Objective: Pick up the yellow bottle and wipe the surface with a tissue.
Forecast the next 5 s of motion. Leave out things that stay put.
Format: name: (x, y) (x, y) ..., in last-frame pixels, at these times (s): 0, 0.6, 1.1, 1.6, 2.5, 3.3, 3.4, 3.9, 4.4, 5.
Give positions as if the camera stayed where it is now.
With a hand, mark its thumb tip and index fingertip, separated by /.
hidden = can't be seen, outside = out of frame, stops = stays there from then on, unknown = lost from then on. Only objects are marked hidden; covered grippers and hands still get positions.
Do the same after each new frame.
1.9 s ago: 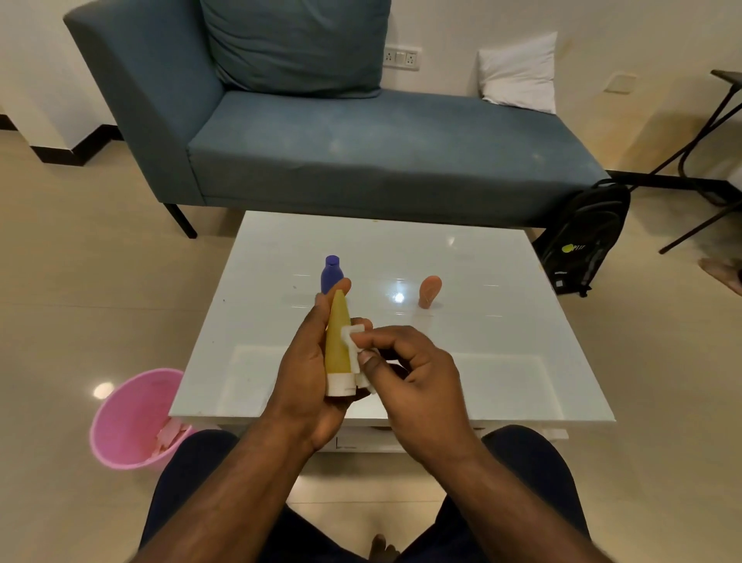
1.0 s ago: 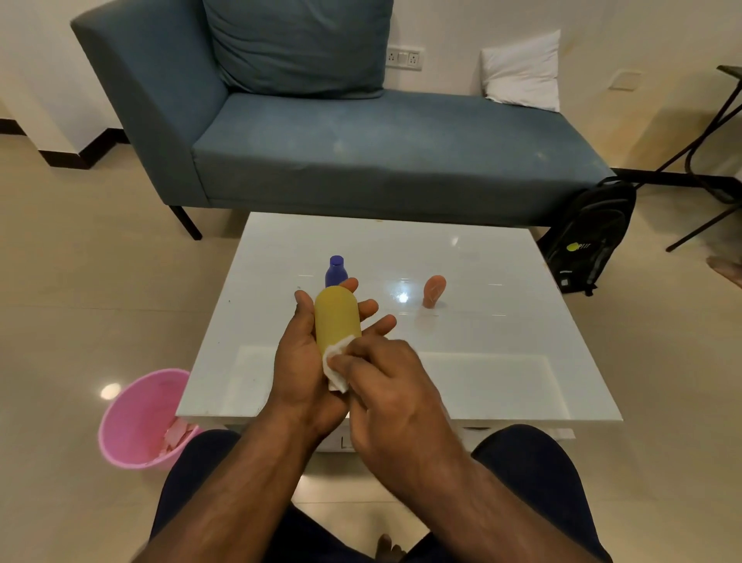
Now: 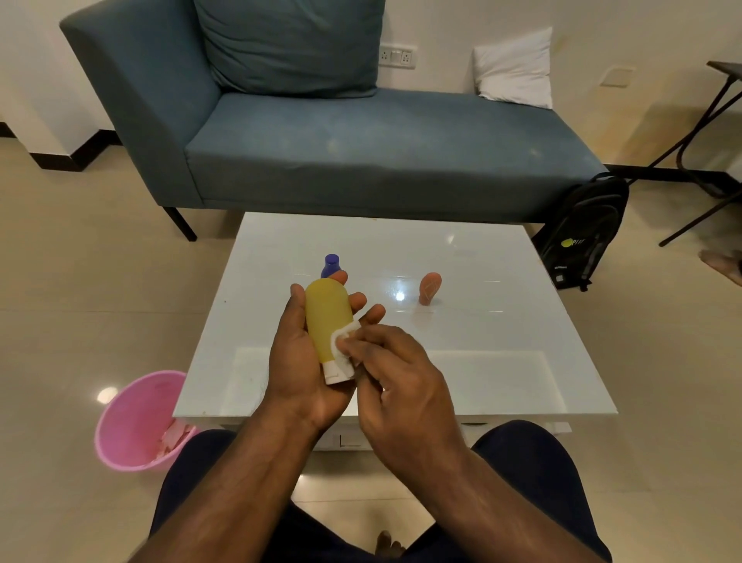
yellow bottle with white cap: (329, 329) (339, 326) (340, 335) (346, 346) (325, 332) (328, 330) (324, 330) (322, 330) (327, 346) (310, 334)
folded white tissue: (342, 346) (339, 340) (333, 332) (347, 301) (325, 331) (322, 348) (319, 349) (320, 347) (323, 324) (320, 342)
left hand: (295, 288)/(344, 279) (315, 292)/(361, 286) (312, 295)/(360, 288) (321, 302)/(359, 304) (307, 287)/(353, 296) (315, 296)/(345, 300) (310, 294)/(338, 297) (310, 294)/(334, 298) (306, 294)/(340, 297) (287, 304)/(311, 308)
right hand: (356, 364)/(344, 339) (348, 358)/(343, 331) (343, 356)/(336, 330) (353, 309)/(347, 290) (340, 346)/(327, 327) (329, 384)/(320, 356) (335, 386)/(323, 358) (335, 380)/(321, 352) (329, 340)/(317, 320) (331, 361)/(323, 338)

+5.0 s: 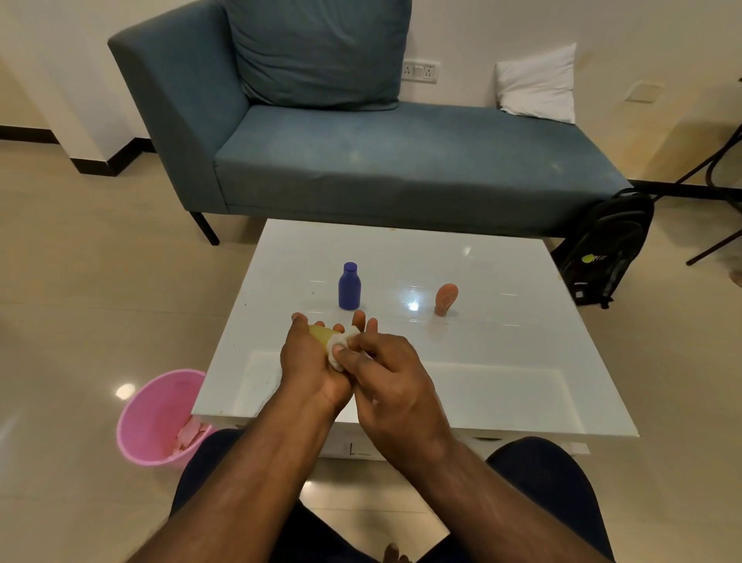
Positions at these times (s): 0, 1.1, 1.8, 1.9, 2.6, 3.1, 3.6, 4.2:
yellow bottle with white cap: (328, 339) (338, 331) (356, 346) (354, 346) (347, 338) (355, 362) (352, 350) (351, 341)
folded white tissue: (340, 347) (335, 356) (362, 311) (360, 311) (342, 356) (354, 332) (367, 349) (351, 356)
left hand: (308, 309)/(330, 314) (332, 300)/(352, 299) (353, 302)/(377, 304) (347, 300)/(375, 301) (338, 305)/(376, 316) (341, 309)/(380, 324) (353, 315)/(370, 321) (341, 311)/(372, 320)
right hand: (350, 366)/(343, 343) (359, 367)/(344, 349) (374, 319)/(361, 306) (372, 322)/(359, 307) (359, 365)/(343, 347) (361, 346)/(354, 328) (378, 350)/(369, 337) (365, 360)/(351, 346)

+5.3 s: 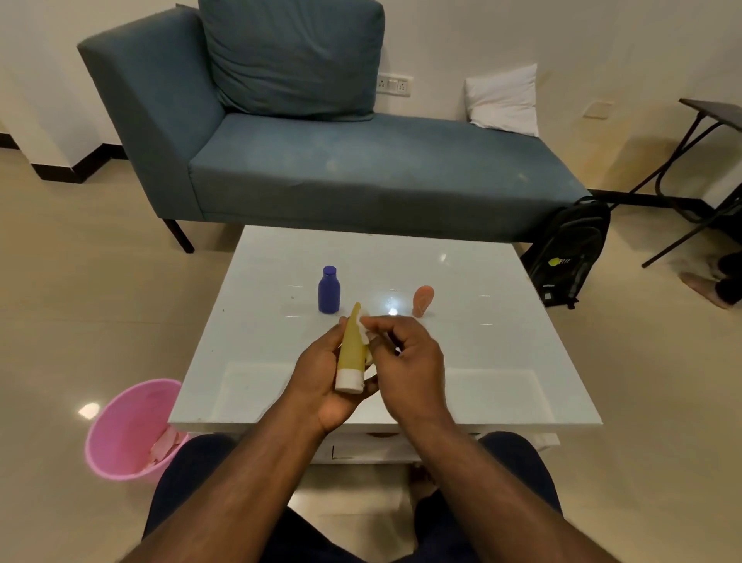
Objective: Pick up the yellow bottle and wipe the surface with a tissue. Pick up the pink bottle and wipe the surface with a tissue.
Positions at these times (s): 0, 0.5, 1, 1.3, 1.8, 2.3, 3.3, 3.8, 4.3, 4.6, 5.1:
yellow bottle with white cap: (351, 348) (352, 341) (366, 314) (377, 299) stops
folded white tissue: (364, 331) (368, 355) (392, 354) (392, 353) (391, 351) (391, 351) (400, 360) (398, 358) (394, 337) (391, 359) (406, 368)
pink bottle: (422, 301) (422, 301) (422, 301) (422, 301) (422, 301) (422, 301) (422, 301) (418, 295) (375, 331) (368, 344) (349, 355)
left hand: (351, 319)/(376, 322) (347, 319)/(366, 326) (357, 312)/(354, 307) (370, 297)/(369, 291) (370, 295)/(368, 288) (372, 301)/(361, 287) (421, 316)/(415, 304) (426, 311)/(417, 307) (380, 359)/(368, 340) (343, 346)/(361, 346) (312, 338)/(356, 335)
right hand: (372, 332)/(363, 321) (373, 355)/(366, 346) (393, 352)/(388, 346) (393, 352)/(387, 347) (391, 350)/(386, 344) (391, 350)/(386, 345) (399, 358)/(394, 353) (399, 355)/(397, 351) (398, 333)/(395, 323) (391, 346)/(385, 333) (413, 353)/(406, 341)

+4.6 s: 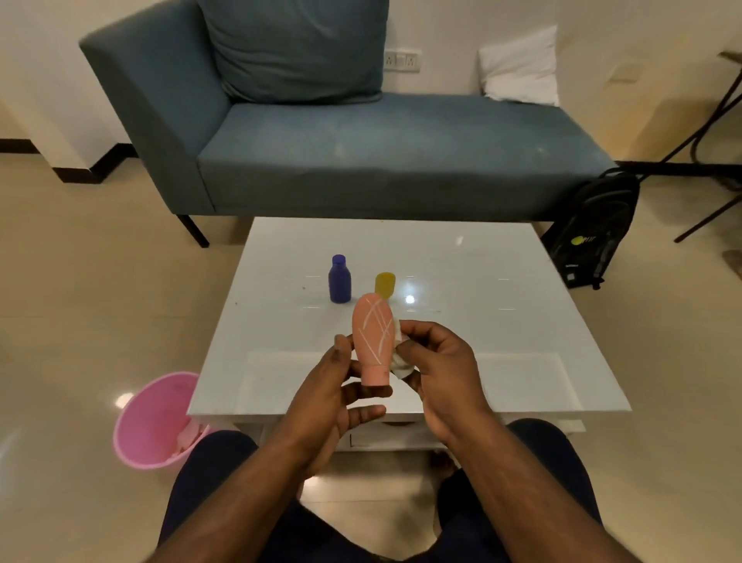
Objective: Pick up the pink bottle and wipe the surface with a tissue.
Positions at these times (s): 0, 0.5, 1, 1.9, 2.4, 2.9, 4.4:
folded white tissue: (400, 353) (414, 364) (409, 342) (357, 302) (345, 321) (358, 309) (364, 298)
pink bottle: (373, 338) (350, 354) (354, 345) (353, 335) (347, 338) (355, 341) (357, 324)
left hand: (347, 342)/(368, 340) (311, 335)/(360, 330) (312, 325)/(355, 324) (334, 310)/(371, 310) (337, 310)/(373, 309) (325, 303)/(376, 312) (335, 306)/(367, 299)
right hand: (399, 339)/(393, 326) (421, 348)/(413, 335) (419, 327)/(413, 315) (374, 322)/(359, 300) (355, 352)/(346, 327) (369, 332)/(362, 301) (377, 313)/(367, 295)

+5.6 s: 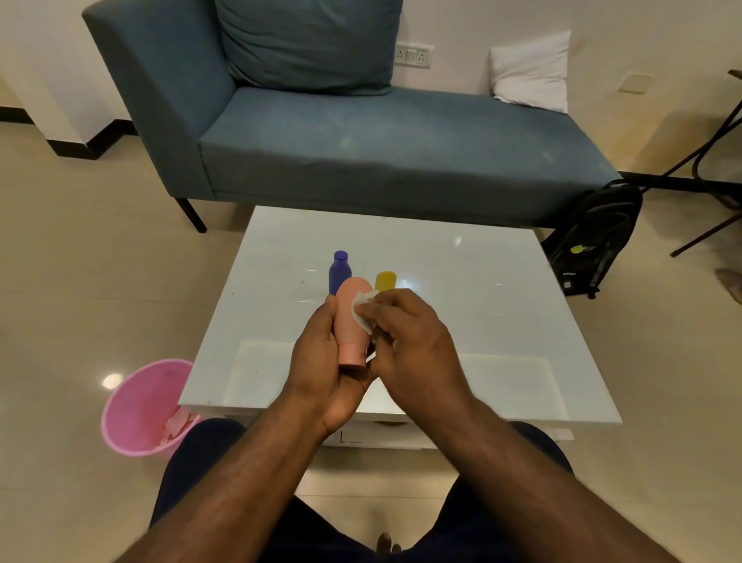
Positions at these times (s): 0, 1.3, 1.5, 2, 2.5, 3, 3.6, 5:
folded white tissue: (363, 310) (354, 321) (383, 299) (385, 303) (379, 306) (367, 305) (357, 321) (373, 296)
pink bottle: (351, 323) (360, 356) (371, 340) (368, 337) (365, 337) (363, 343) (358, 353) (358, 330)
left hand: (334, 302)/(369, 302) (337, 303)/(387, 325) (343, 301)/(385, 320) (353, 307)/(380, 324) (351, 305)/(382, 322) (341, 299)/(385, 327) (332, 298)/(384, 327) (348, 291)/(377, 301)
right hand: (377, 328)/(361, 307) (369, 358)/(364, 328) (383, 325)/(384, 297) (399, 314)/(387, 302) (386, 324)/(374, 307) (370, 328)/(368, 302) (359, 351)/(358, 321) (386, 297)/(372, 285)

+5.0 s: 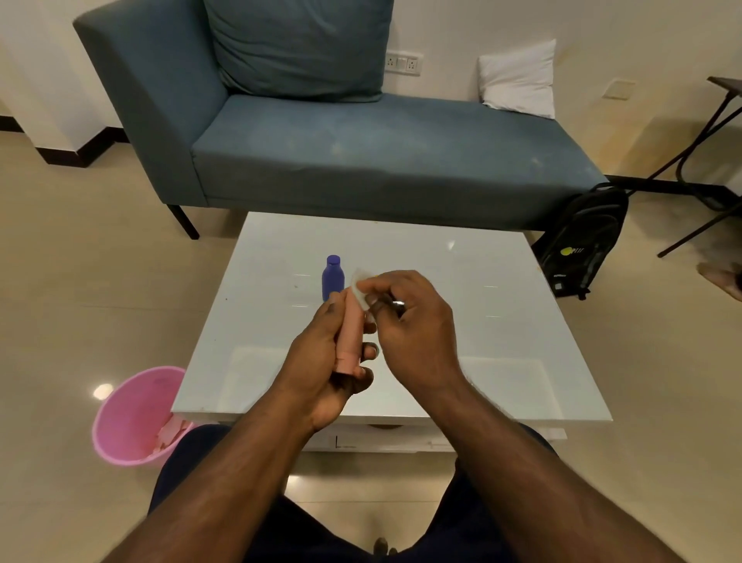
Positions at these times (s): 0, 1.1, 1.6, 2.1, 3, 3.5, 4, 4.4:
folded white tissue: (364, 298) (333, 344) (357, 306) (355, 308) (339, 338) (347, 321) (360, 309) (362, 304)
pink bottle: (350, 332) (339, 339) (352, 348) (351, 352) (335, 338) (341, 336) (351, 344) (353, 339)
left hand: (339, 294)/(369, 303) (322, 298)/(361, 306) (320, 298)/(373, 320) (321, 296)/(375, 319) (319, 296)/(361, 305) (331, 299)/(363, 307) (333, 297)/(369, 312) (344, 291)/(373, 310)
right hand: (376, 298)/(363, 287) (350, 361)/(337, 342) (359, 325)/(362, 298) (358, 332)/(353, 312) (359, 354)/(339, 335) (363, 334)/(349, 318) (363, 317)/(357, 298) (368, 308)/(360, 291)

